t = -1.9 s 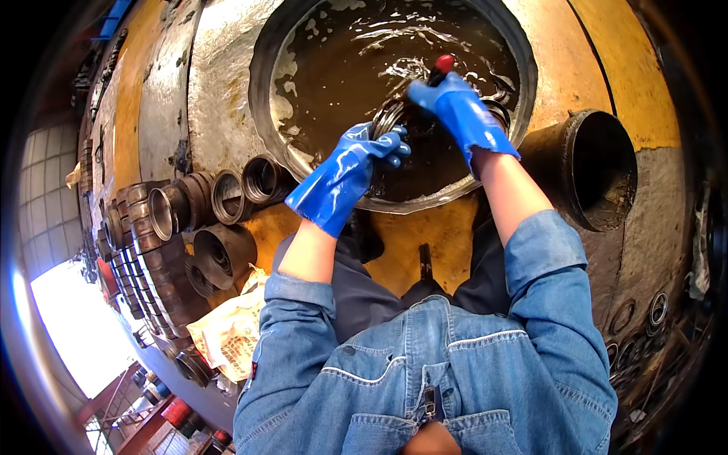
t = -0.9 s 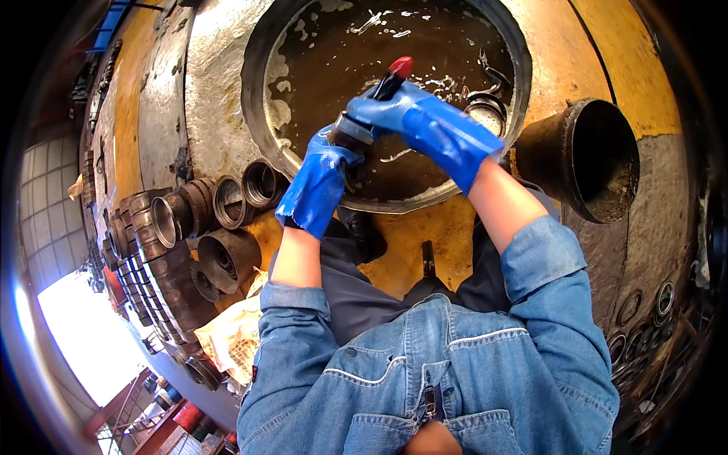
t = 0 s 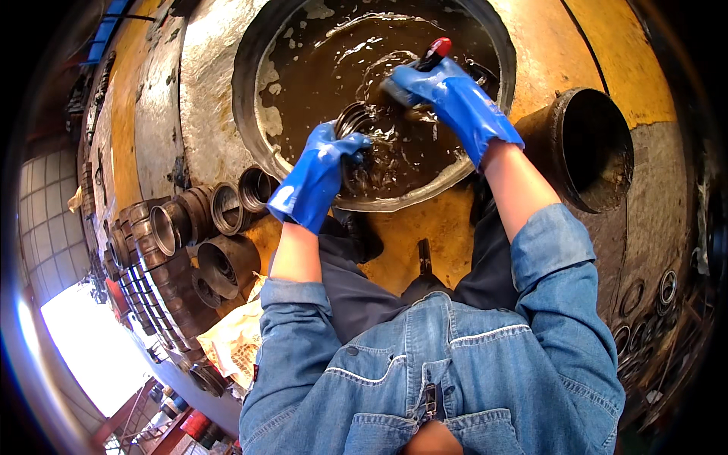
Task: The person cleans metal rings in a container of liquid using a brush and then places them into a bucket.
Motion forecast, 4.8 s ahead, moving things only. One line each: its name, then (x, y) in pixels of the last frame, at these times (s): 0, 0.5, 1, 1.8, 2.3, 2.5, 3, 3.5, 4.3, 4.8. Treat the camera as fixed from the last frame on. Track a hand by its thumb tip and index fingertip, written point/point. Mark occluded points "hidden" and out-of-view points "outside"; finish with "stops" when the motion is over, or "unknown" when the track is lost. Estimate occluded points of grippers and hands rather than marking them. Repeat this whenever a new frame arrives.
black brush with red-tipped handle: (417, 71) (384, 84) (410, 83) (378, 91) (378, 94) (407, 88) (436, 63) (393, 86) (422, 73) (403, 76)
bunch of thin metal rings: (357, 133) (346, 141) (366, 133) (346, 144) (347, 145) (360, 133) (362, 117) (349, 132) (368, 129) (349, 132)
left hand: (359, 137)/(362, 127) (346, 150)/(351, 132) (371, 139)/(370, 141) (351, 146)/(353, 135) (355, 149)/(357, 136) (367, 137)/(368, 136) (373, 135)/(374, 128) (354, 142)/(355, 128) (377, 132)/(378, 131) (355, 135)/(356, 127)
right hand: (401, 81)/(409, 94) (362, 97)/(365, 107) (396, 96)/(408, 96) (366, 101)/(378, 108) (368, 98)/(378, 108) (387, 96)/(403, 101) (417, 66)/(429, 81) (380, 93)/(393, 101) (403, 79)/(418, 88) (386, 79)/(388, 93)

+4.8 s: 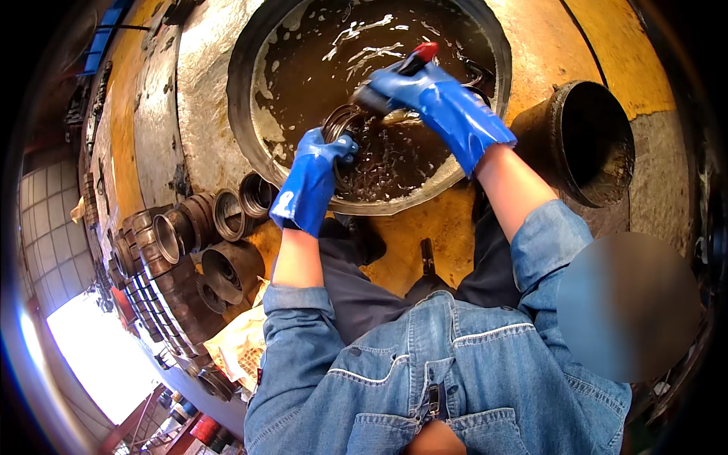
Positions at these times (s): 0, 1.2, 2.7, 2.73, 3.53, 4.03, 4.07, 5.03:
black brush with red-tipped handle: (395, 77) (422, 61) (410, 79) (413, 74) (374, 88) (394, 89) (398, 87) (365, 98)
bunch of thin metal rings: (345, 136) (358, 119) (362, 132) (360, 129) (341, 141) (349, 138) (348, 137) (339, 140)
left hand: (350, 139)/(351, 131) (359, 127)/(361, 119) (362, 136)/(365, 134) (361, 133)/(362, 129) (345, 151)/(348, 133) (350, 142)/(353, 131) (351, 142)/(354, 133) (344, 145)/(348, 133)
right hand: (378, 81)/(381, 96) (414, 63)/(422, 73) (395, 82)/(407, 89) (399, 75)/(410, 83) (354, 90)/(363, 98) (377, 94)/(386, 99) (381, 94)/(390, 99) (350, 105)/(360, 115)

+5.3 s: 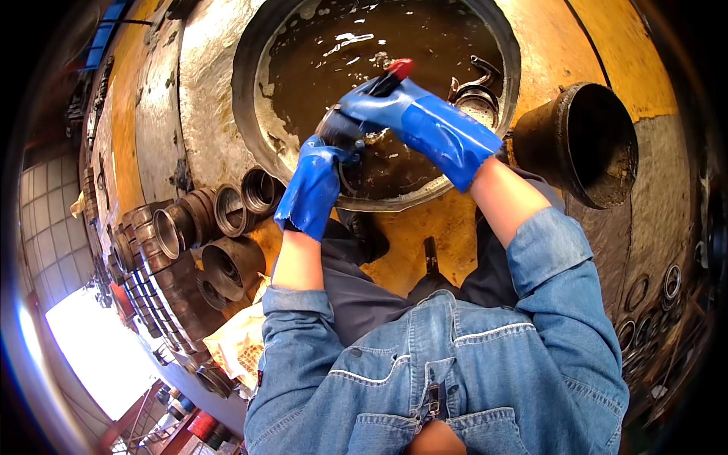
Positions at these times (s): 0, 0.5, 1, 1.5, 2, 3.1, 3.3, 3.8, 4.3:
black brush with red-tipped handle: (370, 99) (413, 78) (406, 73) (381, 86) (418, 74) (374, 99) (405, 85) (445, 64) (387, 87)
bunch of thin metal rings: (345, 142) (365, 133) (354, 136) (347, 139) (365, 131) (353, 149) (357, 133) (361, 114) (348, 143)
left hand: (350, 141)/(354, 128) (374, 132)/(378, 133) (358, 140)/(360, 128) (352, 143)/(354, 128) (373, 131)/(376, 132) (353, 146)/(357, 132) (358, 141)/(363, 132) (378, 136)/(379, 123) (351, 143)/(352, 129)
right hand: (353, 100)/(359, 112) (400, 81)/(412, 97) (384, 79)/(386, 95) (366, 91)/(372, 101) (404, 80)/(415, 89) (356, 104)/(362, 108) (388, 88)/(399, 99) (432, 66)/(441, 74) (368, 99)/(379, 107)

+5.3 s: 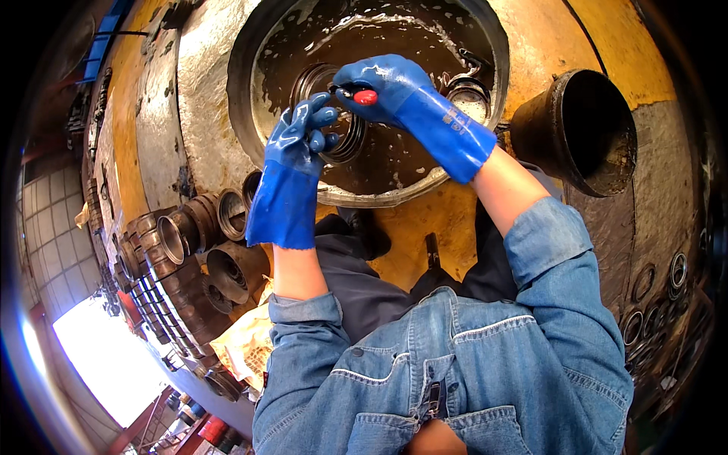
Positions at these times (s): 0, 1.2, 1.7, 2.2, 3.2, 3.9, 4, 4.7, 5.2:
black brush with red-tipped handle: (356, 96) (348, 81) stops
bunch of thin metal rings: (328, 114) (330, 104) (329, 91) (298, 107) (346, 84) (331, 85) (334, 84) (343, 87) (344, 92)
left hand: (305, 107)/(321, 98) (278, 107)/(300, 88) (294, 89)/(309, 80) (249, 116)/(262, 95) (311, 101)/(324, 89) (268, 102)/(305, 78) (275, 102)/(310, 82) (288, 106)/(321, 85) (285, 106)/(316, 84)
right hand: (343, 97)/(353, 88) (373, 97)/(391, 117) (404, 39)/(380, 58) (385, 45)/(372, 58) (383, 46)/(370, 55) (378, 52)/(380, 57) (378, 50)/(381, 55) (386, 47)/(391, 52) (383, 49)/(387, 60)

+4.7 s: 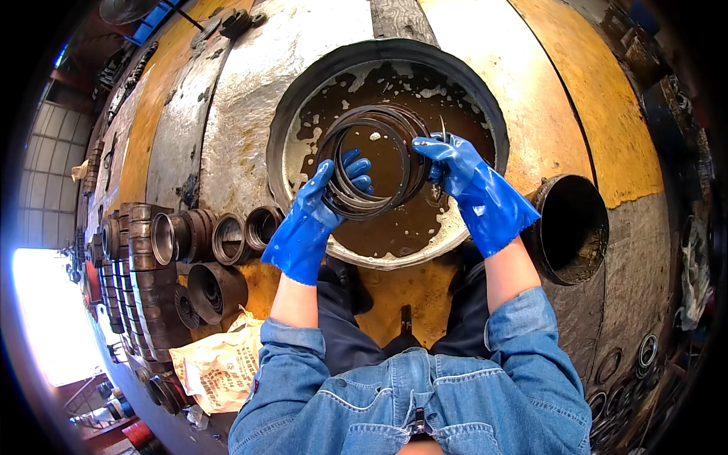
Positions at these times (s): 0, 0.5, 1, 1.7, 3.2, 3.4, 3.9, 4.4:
bunch of thin metal rings: (372, 162) (372, 166) (373, 174) (371, 173) (383, 166) (382, 163) (333, 171) (375, 185)
left hand: (323, 163)/(352, 154) (321, 162)/(349, 152) (331, 169)/(354, 166) (329, 169)/(350, 164) (339, 168)/(356, 160) (332, 168)/(349, 158) (293, 167)/(310, 150) (334, 162)/(358, 156)
right hand: (415, 139)/(416, 143) (412, 140)/(412, 149) (398, 152)/(395, 159) (408, 153)/(409, 163) (420, 136)/(419, 143) (425, 130)/(418, 137) (471, 112)/(457, 113) (411, 149)/(402, 155)

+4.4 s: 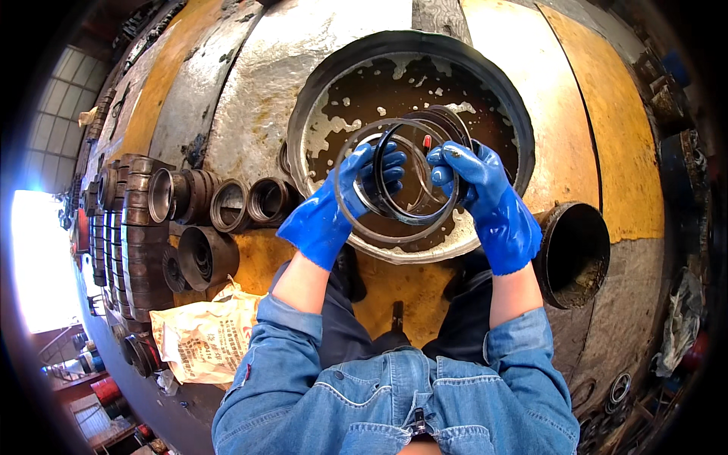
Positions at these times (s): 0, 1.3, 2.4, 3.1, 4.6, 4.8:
bunch of thin metal rings: (403, 175) (389, 159) (356, 139) (392, 143) stops
left hand: (363, 144)/(387, 143) (333, 139)/(364, 128) (353, 140)/(357, 127) (331, 134)/(353, 124) (351, 145)/(365, 136) (351, 145)/(361, 137)
right hand: (449, 146)/(437, 150) (434, 132)/(431, 146) (487, 125)/(463, 117) (453, 130)/(425, 136) (450, 143)/(453, 149) (457, 138)/(459, 143)

